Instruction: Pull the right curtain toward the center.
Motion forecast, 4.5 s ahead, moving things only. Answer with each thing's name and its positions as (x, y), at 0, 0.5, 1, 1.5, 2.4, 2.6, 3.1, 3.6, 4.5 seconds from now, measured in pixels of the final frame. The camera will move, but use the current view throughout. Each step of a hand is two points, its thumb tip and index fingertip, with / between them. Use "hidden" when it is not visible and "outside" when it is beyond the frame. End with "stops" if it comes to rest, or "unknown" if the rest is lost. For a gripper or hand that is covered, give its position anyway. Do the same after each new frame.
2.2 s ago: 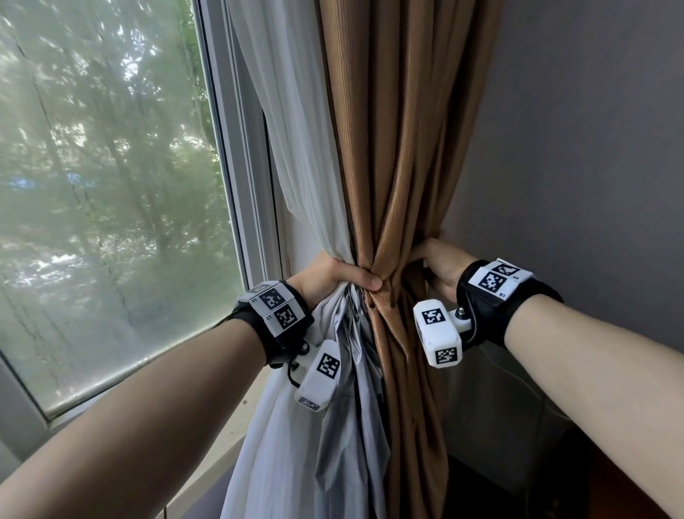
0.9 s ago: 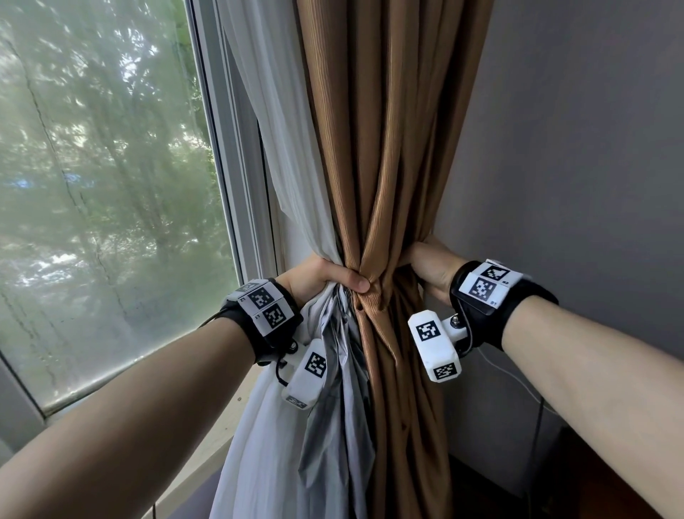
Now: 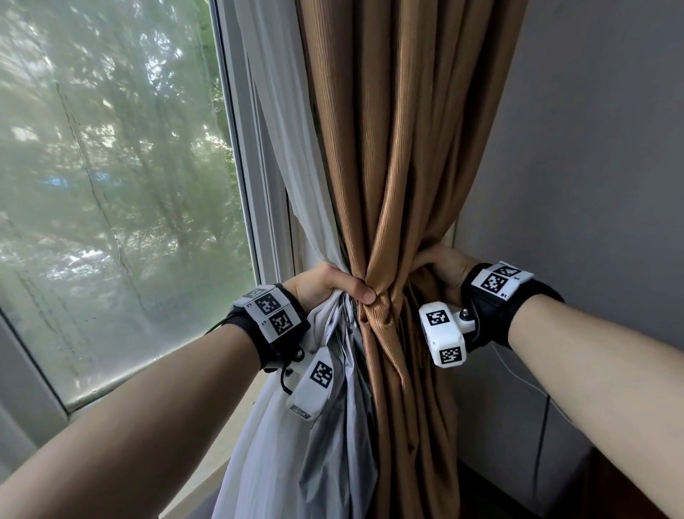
left hand: (371, 303)/(397, 281) (366, 298)/(388, 275) (369, 293)/(388, 267) (367, 296)/(384, 274) (380, 287)/(398, 266) (381, 288)/(396, 265) (381, 294)/(390, 269) (385, 296)/(400, 272) (380, 296)/(406, 278)
right hand: (395, 277)/(371, 262) (399, 275)/(386, 248) (390, 267)/(407, 255) (391, 273)/(401, 293) (392, 271)/(378, 255) (392, 270)/(384, 247) (423, 291)/(397, 285) (426, 302)/(414, 301) (426, 279)/(420, 279)

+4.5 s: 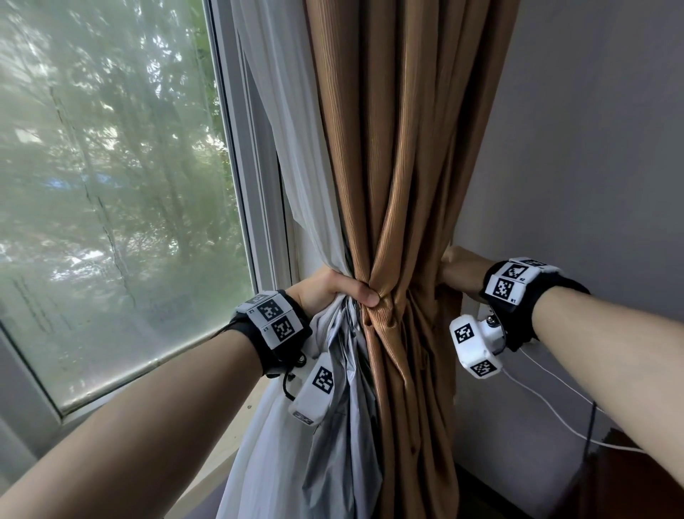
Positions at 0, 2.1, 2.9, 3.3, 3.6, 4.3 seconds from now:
brown and white sheer curtains: (385, 262) (392, 257) (392, 255) (401, 251) (394, 248) (394, 247)
right hand: (420, 283)/(414, 283) (352, 293)/(356, 263) (358, 295)/(368, 275) (360, 295)/(368, 272) (351, 293)/(361, 271) (359, 293)/(362, 272)

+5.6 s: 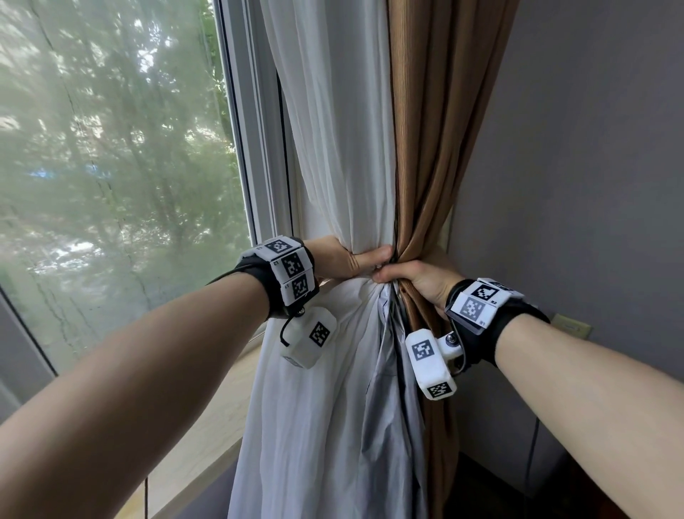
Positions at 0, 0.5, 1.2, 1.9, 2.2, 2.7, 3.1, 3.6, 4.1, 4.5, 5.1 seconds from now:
brown and white sheer curtains: (406, 233) (393, 233) (393, 242) (404, 247) (400, 245) (395, 245) (392, 246) (381, 246) (378, 247) (375, 252) (373, 253)
brown fabric curtain tieback: hidden (248, 368) (275, 308) (288, 318) (223, 402) (267, 315) (258, 321) (258, 320) (310, 377) (325, 381) (344, 380)
left hand: (385, 256)/(380, 248) (371, 266)/(339, 288) (334, 310)/(338, 265) (328, 290)/(329, 276) (317, 317)/(321, 276) (318, 281)/(310, 285) (295, 293)/(291, 287) (287, 282)/(286, 290) (297, 285)/(304, 281) (287, 295)/(308, 288) (337, 312)/(324, 298)
right hand: (373, 280)/(377, 261) (357, 279)/(363, 259) (365, 282)/(374, 267) (375, 287)/(390, 271) (372, 287)/(392, 268) (360, 289)/(381, 273) (356, 289)/(377, 269) (353, 287)/(373, 272) (347, 289)/(378, 264) (338, 300)/(378, 262) (336, 300)/(379, 259)

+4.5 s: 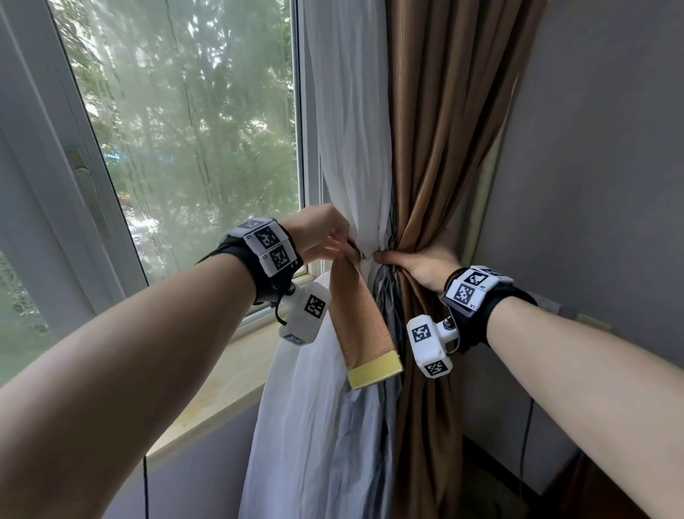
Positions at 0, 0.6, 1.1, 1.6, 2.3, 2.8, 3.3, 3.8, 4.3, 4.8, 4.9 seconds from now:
brown and white sheer curtains: (404, 225) (403, 226) (398, 228) (398, 227) (399, 221) (408, 212) (403, 213) (398, 217) stops
brown fabric curtain tieback: (357, 312) (371, 313) (382, 296) (392, 296) (397, 291) (409, 291) (405, 286) (400, 286) (403, 282) (398, 288) (399, 286)
left hand: (335, 247)/(350, 244) (370, 264)/(362, 253) (379, 259)/(352, 251) (391, 255)/(349, 255) (423, 253)/(358, 219) (442, 237)/(357, 214) (431, 239)/(355, 208) (429, 249)/(357, 211) (420, 247)/(364, 211) stops
right hand: (372, 255)/(406, 237) (370, 254)/(408, 234) (389, 264)/(406, 262) (385, 275)/(394, 267) (396, 276)/(411, 255) (411, 277)/(420, 247) (417, 277)/(422, 257) (416, 280)/(417, 257) (413, 267)/(417, 255) (425, 287)/(423, 266) (424, 285)/(424, 268)

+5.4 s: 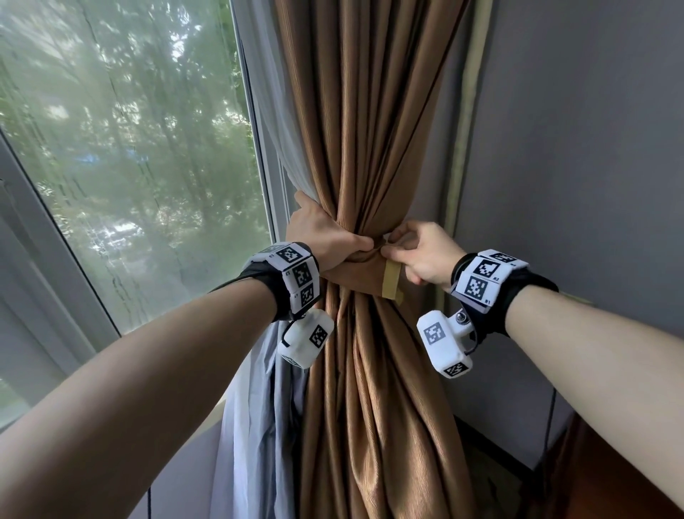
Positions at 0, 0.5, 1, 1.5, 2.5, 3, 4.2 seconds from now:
brown and white sheer curtains: (351, 212) (354, 212) (354, 210) (353, 210) (357, 212) (359, 213) (358, 223)
brown fabric curtain tieback: (363, 274) (363, 285) (365, 276) (364, 273) (367, 263) (368, 263) (367, 256)
left hand: (371, 237)/(318, 206) (378, 236)/(317, 208) (374, 236)/(314, 207) (376, 232)/(311, 205) (377, 233)/(318, 205) (378, 233)/(316, 205) (338, 255)/(340, 240)
right hand: (383, 252)/(392, 248) (379, 288)/(383, 288) (403, 289)/(388, 264) (403, 290)/(382, 260) (377, 258)/(375, 259) (379, 260)/(382, 261) (392, 266)/(388, 260)

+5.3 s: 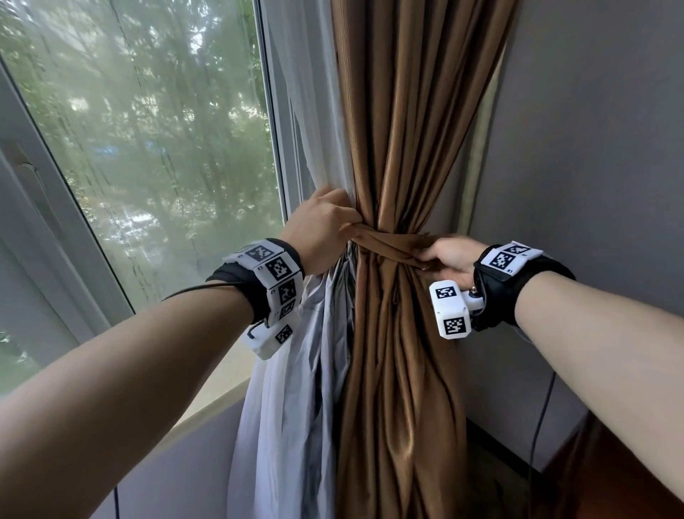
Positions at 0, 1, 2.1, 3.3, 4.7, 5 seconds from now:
brown and white sheer curtains: (382, 214) (387, 220) (379, 191) (370, 182) (379, 200) (379, 201)
brown fabric curtain tieback: (390, 245) (382, 250) (355, 230) (345, 219) (390, 230) (394, 232)
left hand: (356, 227)/(356, 232) (355, 232)/(358, 225) (348, 235)/(348, 225) (338, 199)/(339, 214) (394, 223)/(337, 203) (395, 225)/(333, 205)
right hand: (415, 262)/(409, 252) (404, 233)/(413, 238) (355, 226)/(355, 225) (337, 216)/(363, 234) (400, 251)/(399, 248) (412, 230)/(407, 230)

